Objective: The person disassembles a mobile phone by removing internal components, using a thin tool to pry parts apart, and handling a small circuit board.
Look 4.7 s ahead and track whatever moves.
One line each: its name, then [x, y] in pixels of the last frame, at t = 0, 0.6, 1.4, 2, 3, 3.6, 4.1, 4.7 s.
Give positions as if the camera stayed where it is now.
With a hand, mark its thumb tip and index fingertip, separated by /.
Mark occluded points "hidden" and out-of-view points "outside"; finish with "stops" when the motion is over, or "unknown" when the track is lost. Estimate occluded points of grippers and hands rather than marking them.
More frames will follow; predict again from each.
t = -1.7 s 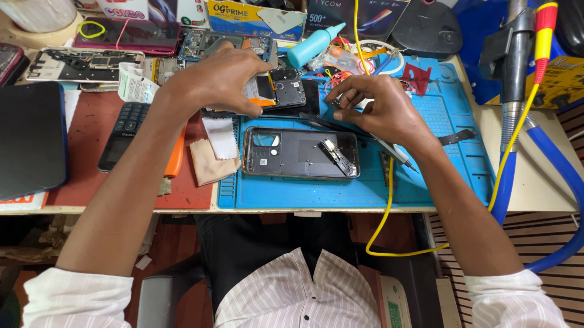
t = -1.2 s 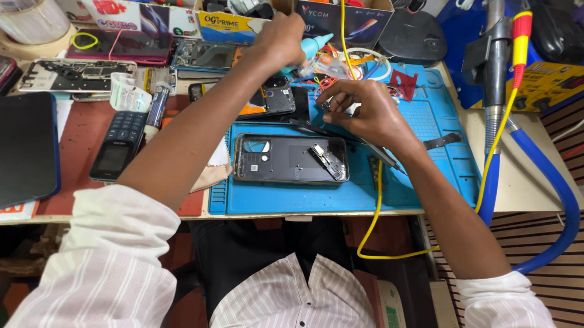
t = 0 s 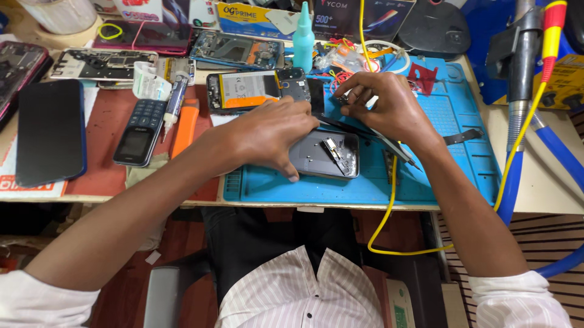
black phone back cover: [306, 153] [145, 111] [154, 114] stops
small circuit board: [343, 98] [335, 96] [343, 103] [330, 122] [327, 129] [331, 122] [340, 115] [339, 114]
left hand: [292, 183]/[314, 129] [143, 144]/[159, 78] [340, 107]/[340, 93] [326, 112]/[322, 113] [328, 114]/[326, 116] [326, 108]/[327, 107] [325, 122]/[334, 105] [329, 125]/[334, 107]
right hand: [345, 113]/[340, 96] [338, 112]/[332, 95] [348, 116]/[351, 103] [338, 128]/[339, 113] [333, 128]/[329, 135] [338, 119]/[338, 127] [360, 106]/[358, 111] [352, 141]/[350, 143]

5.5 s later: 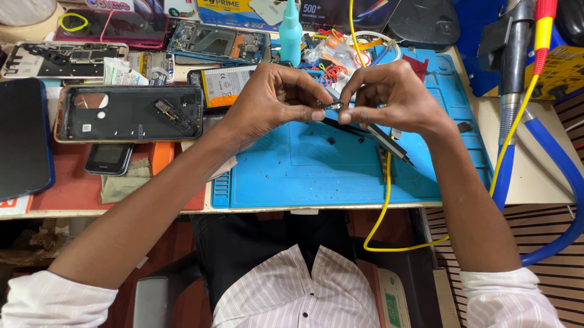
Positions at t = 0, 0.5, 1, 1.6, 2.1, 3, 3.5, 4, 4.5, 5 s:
small circuit board: [332, 106] [333, 107] [335, 106] [342, 100] [326, 82] [294, 44] stops
left hand: [322, 120]/[326, 101] [322, 119]/[330, 101] [325, 117]/[331, 96] [329, 106]/[336, 92] [381, 133]/[377, 126] outside outside outside outside outside
right hand: [341, 121]/[343, 109] [344, 114]/[346, 105] [345, 111]/[347, 103] [353, 104]/[354, 98] [400, 104]/[402, 105] outside outside outside outside outside

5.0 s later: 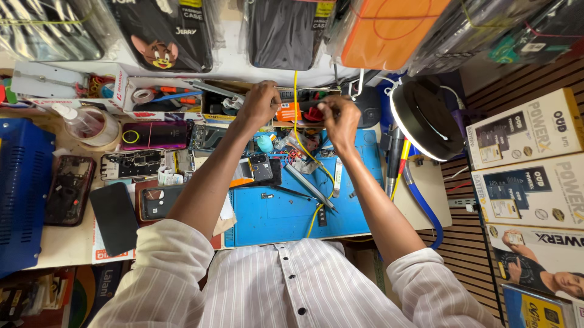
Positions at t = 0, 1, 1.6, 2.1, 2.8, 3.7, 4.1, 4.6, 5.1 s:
red round plastic holder: [314, 114] [322, 105] [331, 153] stops
dark glossy phone screen panel: hidden hidden hidden hidden [334, 115] [317, 142] stops
small clear plastic pouch: hidden hidden hidden hidden hidden hidden hidden [316, 118] [337, 143]
right hand: [321, 104]/[324, 99] [333, 105]/[336, 102] [332, 120]/[327, 121] [295, 124]/[309, 118] [349, 116]/[349, 118] [316, 126]/[313, 115] [331, 110]/[326, 106] [318, 126]/[315, 110] [334, 119]/[336, 118]

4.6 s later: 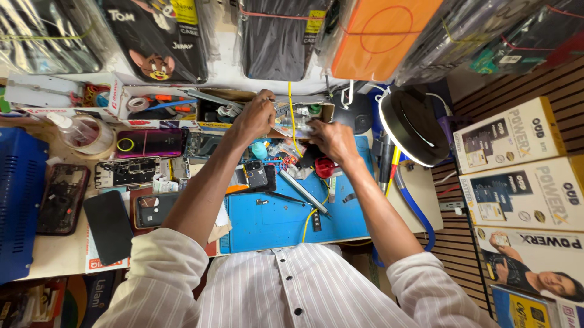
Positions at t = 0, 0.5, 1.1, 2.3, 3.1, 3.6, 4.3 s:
small clear plastic pouch: [308, 130] [330, 154] hidden hidden hidden hidden hidden
white Promax packet: hidden hidden [308, 136] [314, 123] [290, 167] stops
left hand: [266, 122]/[269, 124] [266, 122]/[267, 123] [266, 125]/[267, 125] [269, 124]/[275, 120] [268, 134]/[273, 125] [268, 134]/[277, 114] [267, 130]/[276, 114]
right hand: [311, 138]/[308, 122] [326, 131]/[328, 129] [318, 145]/[312, 138] [315, 132]/[327, 131] [285, 144]/[288, 124] [308, 135]/[301, 136] [307, 135]/[309, 130]

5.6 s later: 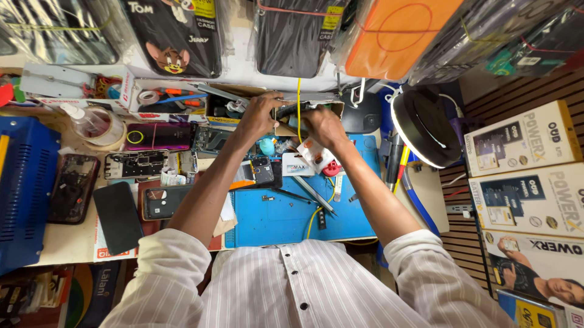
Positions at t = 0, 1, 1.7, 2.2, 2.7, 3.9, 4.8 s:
yellow-green strip packet: hidden hidden hidden [320, 122] [318, 122] [285, 167] [285, 167]
right hand: [305, 122]/[303, 116] [319, 146]/[314, 142] [320, 139]/[316, 134] [326, 128]/[326, 126] [324, 128]/[324, 127] [314, 124]/[308, 118] [337, 116]/[339, 115]

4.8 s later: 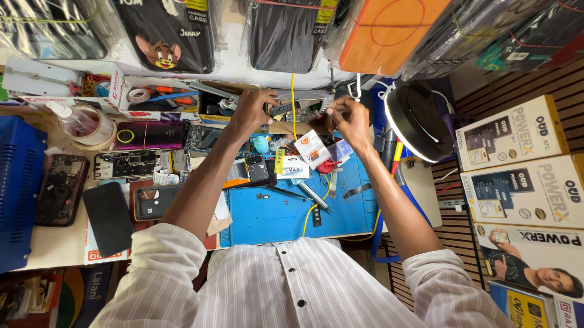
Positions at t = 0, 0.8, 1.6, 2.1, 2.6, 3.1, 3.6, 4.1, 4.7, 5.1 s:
dark strips of small parts: [281, 109] [280, 108] [272, 109] [272, 110] [269, 108] [268, 106] [268, 106] [267, 105] [266, 106] hidden
right hand: [329, 111]/[332, 109] [317, 114]/[315, 111] [304, 121]/[304, 121] [305, 125]/[305, 122] [314, 120]/[308, 118] [311, 133]/[294, 123] [306, 107]/[309, 110] [307, 109]/[305, 103] [314, 121]/[317, 118] [311, 126]/[315, 127]

